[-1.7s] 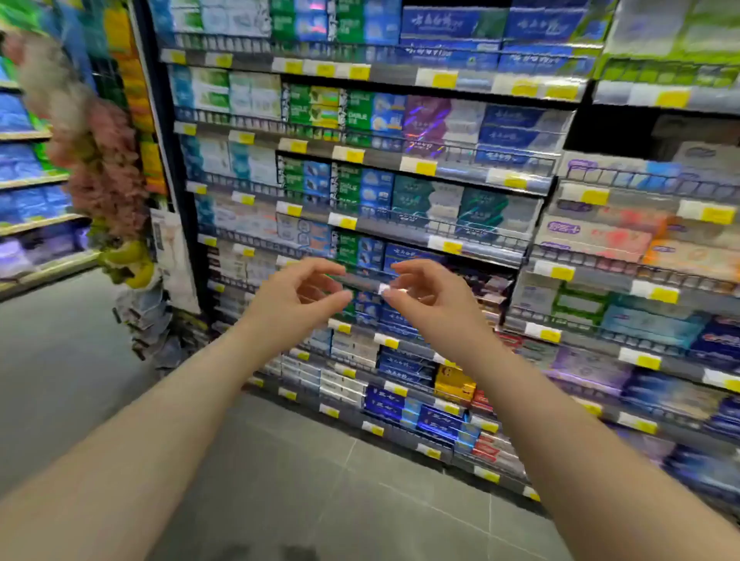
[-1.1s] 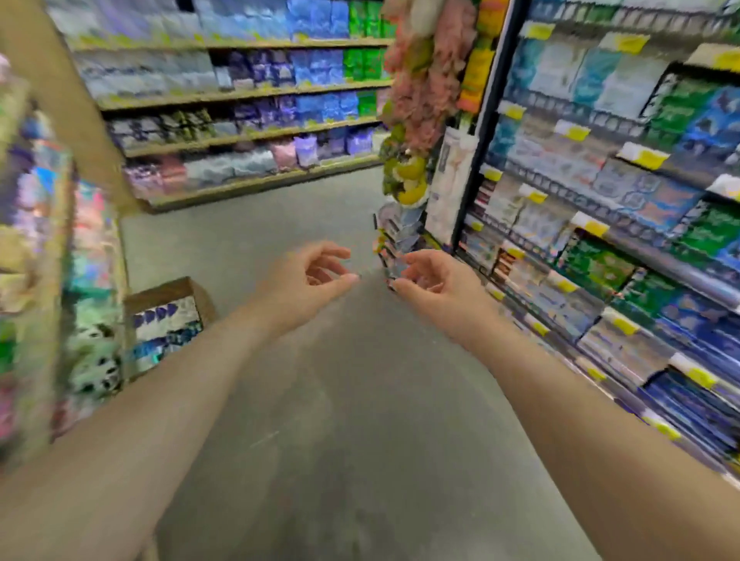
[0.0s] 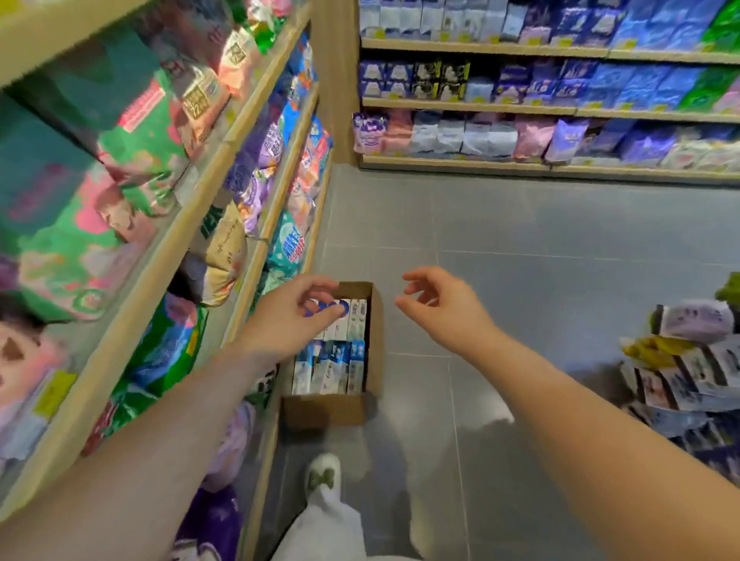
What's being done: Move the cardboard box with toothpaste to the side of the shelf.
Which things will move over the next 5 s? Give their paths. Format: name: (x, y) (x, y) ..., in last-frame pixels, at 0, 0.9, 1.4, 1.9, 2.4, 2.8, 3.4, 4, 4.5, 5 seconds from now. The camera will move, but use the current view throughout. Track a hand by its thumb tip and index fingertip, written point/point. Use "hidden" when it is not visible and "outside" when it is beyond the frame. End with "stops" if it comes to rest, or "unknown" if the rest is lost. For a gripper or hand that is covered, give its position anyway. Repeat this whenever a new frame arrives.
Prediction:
open cardboard box: (332, 353) (332, 353) (329, 348) (338, 344) (378, 343) (450, 342) outside outside hidden hidden
left hand: (342, 308)/(340, 287) (303, 339)/(297, 329) (302, 364)/(291, 342) (304, 352)/(298, 335) (333, 338)/(332, 318) (390, 320)/(392, 294) (555, 449)/(583, 419) outside outside unknown
right hand: (396, 294)/(400, 274) (353, 332)/(358, 323) (355, 362)/(369, 338) (370, 356)/(378, 336) (424, 363)/(434, 341) (517, 385)/(537, 360) outside unknown

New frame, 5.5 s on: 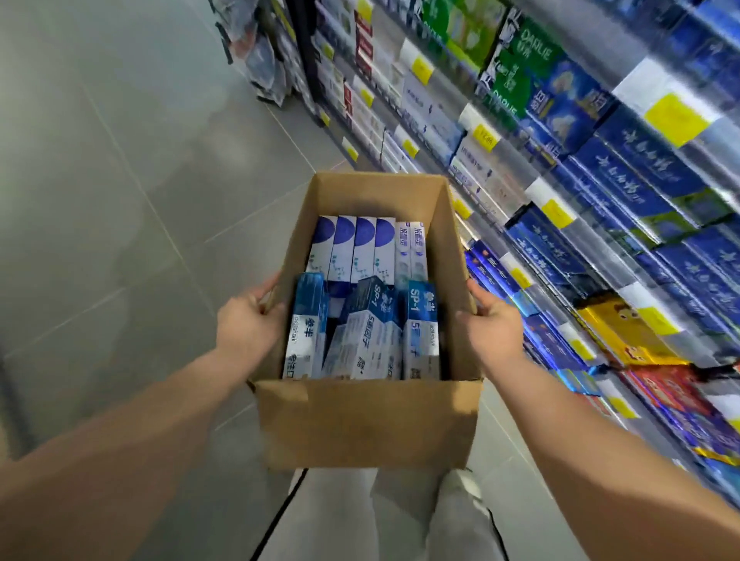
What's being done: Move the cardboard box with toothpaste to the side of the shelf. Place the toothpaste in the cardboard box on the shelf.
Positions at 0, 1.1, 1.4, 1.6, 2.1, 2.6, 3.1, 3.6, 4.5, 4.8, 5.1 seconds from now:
open cardboard box: (370, 315) (418, 337) (423, 344) (423, 344) (423, 344) (423, 344) (423, 344) (423, 344) (423, 344) (423, 344) hidden
blue and white SP-1 toothpaste box: (364, 331) (364, 331) (364, 331) (408, 349) (417, 349) (477, 327) (489, 338) (492, 338) outside hidden hidden
blue and white SP-1 toothpaste box: (421, 331) (421, 331) (421, 331) (421, 331) (421, 331) (421, 331) (440, 334) (442, 338) outside hidden hidden
left hand: (281, 301)/(275, 270) (380, 364)/(363, 343) (411, 324)/(397, 305) (412, 324)/(394, 309) (409, 328)/(406, 315) (454, 317)/(446, 295) (439, 317)/(423, 301) (440, 329)/(434, 318) outside unknown
right hand: (460, 313)/(471, 281) (456, 330)/(454, 308) (448, 329)/(446, 317) (445, 340)/(441, 330) (427, 349)/(436, 323) (465, 337)/(479, 312) (477, 342)/(495, 321) (479, 344)/(497, 323) outside unknown

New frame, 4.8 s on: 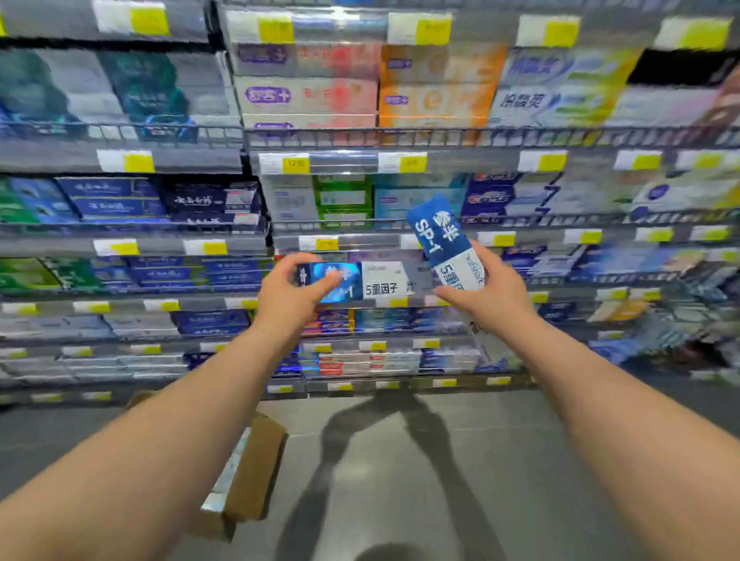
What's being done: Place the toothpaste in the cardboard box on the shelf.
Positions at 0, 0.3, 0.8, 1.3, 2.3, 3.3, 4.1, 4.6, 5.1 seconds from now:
blue and white SP-1 toothpaste box: (458, 272) (678, 243) outside outside outside outside outside outside hidden
blue and white SP-1 toothpaste box: (353, 281) (580, 223) outside outside outside outside hidden hidden hidden
left hand: (340, 272)/(325, 261) (555, 213)/(543, 199) outside outside outside outside outside (733, 168)/(706, 154) (582, 504)/(543, 494)
right hand: (436, 289)/(456, 243) (665, 260)/(696, 212) outside outside outside outside outside outside/(736, 131) (580, 416)/(540, 397)

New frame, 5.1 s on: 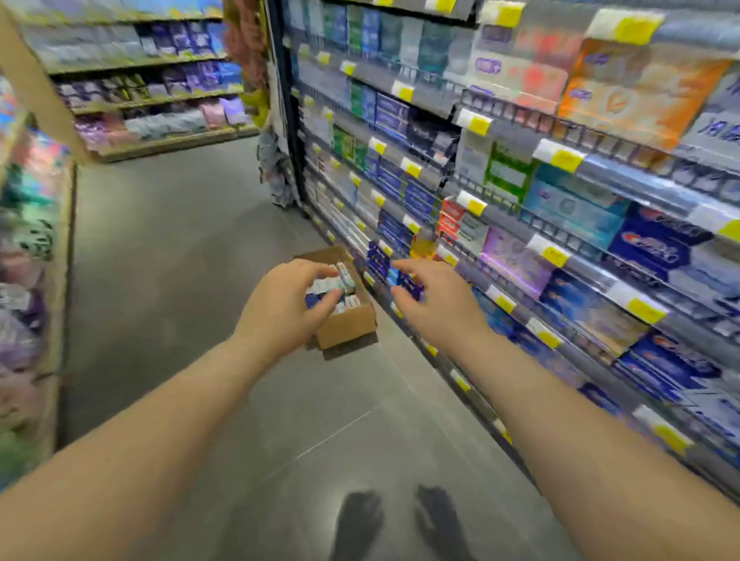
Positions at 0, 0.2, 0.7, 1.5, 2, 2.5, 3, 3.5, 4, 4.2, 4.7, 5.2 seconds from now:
blue and white SP-1 toothpaste box: hidden hidden (338, 304) (338, 304) (339, 306) (341, 310) (323, 275) (300, 271) (301, 265) (301, 241) (319, 153) (391, 167)
blue and white SP-1 toothpaste box: hidden hidden (327, 308) (327, 308) (327, 308) (327, 308) (327, 308) (329, 314) (330, 286) (332, 254) (358, 160) (424, 184)
left hand: (337, 291)/(333, 278) (263, 265)/(261, 247) (267, 197)/(267, 187) (306, 235)/(307, 232) (316, 287)/(316, 288) (318, 292)/(318, 289) (323, 265)/(320, 267) (298, 266)/(291, 264) (299, 259)/(292, 257) (301, 234)/(293, 232) (323, 142)/(317, 140) (406, 146)/(411, 140)
right hand: (395, 287)/(392, 264) (329, 263)/(328, 244) (310, 192)/(311, 184) (334, 240)/(337, 240) (334, 302)/(345, 295) (335, 308)/(347, 303) (329, 273)/(332, 273) (322, 310)/(331, 307) (326, 284)/(337, 279) (327, 254)/(339, 247) (348, 164)/(368, 151) (413, 180)/(462, 159)

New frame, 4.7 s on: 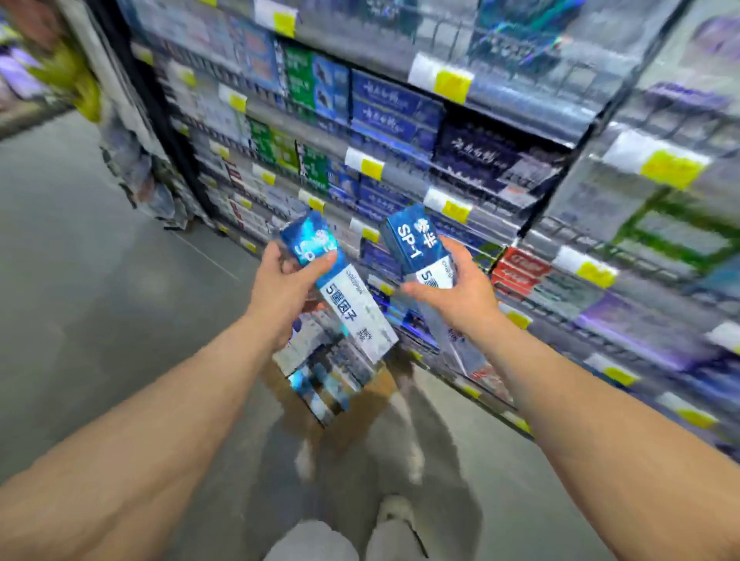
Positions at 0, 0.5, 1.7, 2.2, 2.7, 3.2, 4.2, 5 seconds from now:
blue and white SP-1 toothpaste box: (341, 289) (699, 439) hidden hidden hidden hidden hidden hidden
blue and white SP-1 toothpaste box: (437, 289) outside hidden hidden hidden hidden hidden hidden
left hand: (335, 256)/(312, 248) (730, 372)/(704, 333) unknown
right hand: (401, 288)/(426, 242) outside unknown

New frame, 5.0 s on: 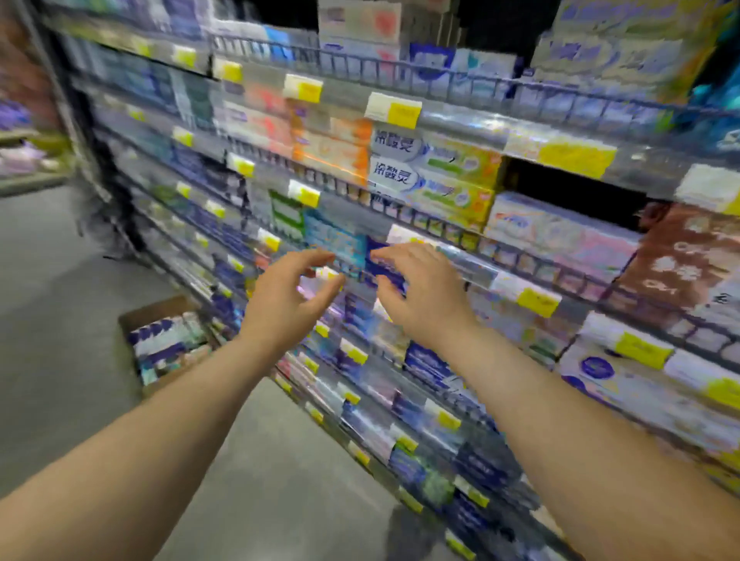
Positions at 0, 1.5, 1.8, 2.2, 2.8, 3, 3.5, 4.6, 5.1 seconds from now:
blue and white SP-1 toothpaste box: hidden (141, 338) (141, 338) (158, 359) (148, 352) (144, 340) (141, 331) (98, 356) (89, 301)
blue and white SP-1 toothpaste box: hidden (133, 358) (133, 358) (133, 358) (133, 358) (133, 358) (133, 358) (160, 381) (140, 310)
left hand: (343, 278)/(335, 261) (34, 245)/(37, 241) (82, 292)/(82, 289) (117, 339)/(116, 336) (130, 337)/(125, 327) (140, 326)/(138, 316) (133, 332)/(125, 316) (95, 364)/(87, 355) (86, 306)/(80, 298)
right hand: (381, 280)/(376, 262) (80, 244)/(84, 241) (122, 298)/(128, 296) (142, 362)/(153, 353) (146, 353)/(150, 339) (148, 341)/(144, 329) (161, 340)/(164, 325) (154, 382)/(156, 360) (134, 308)/(148, 294)

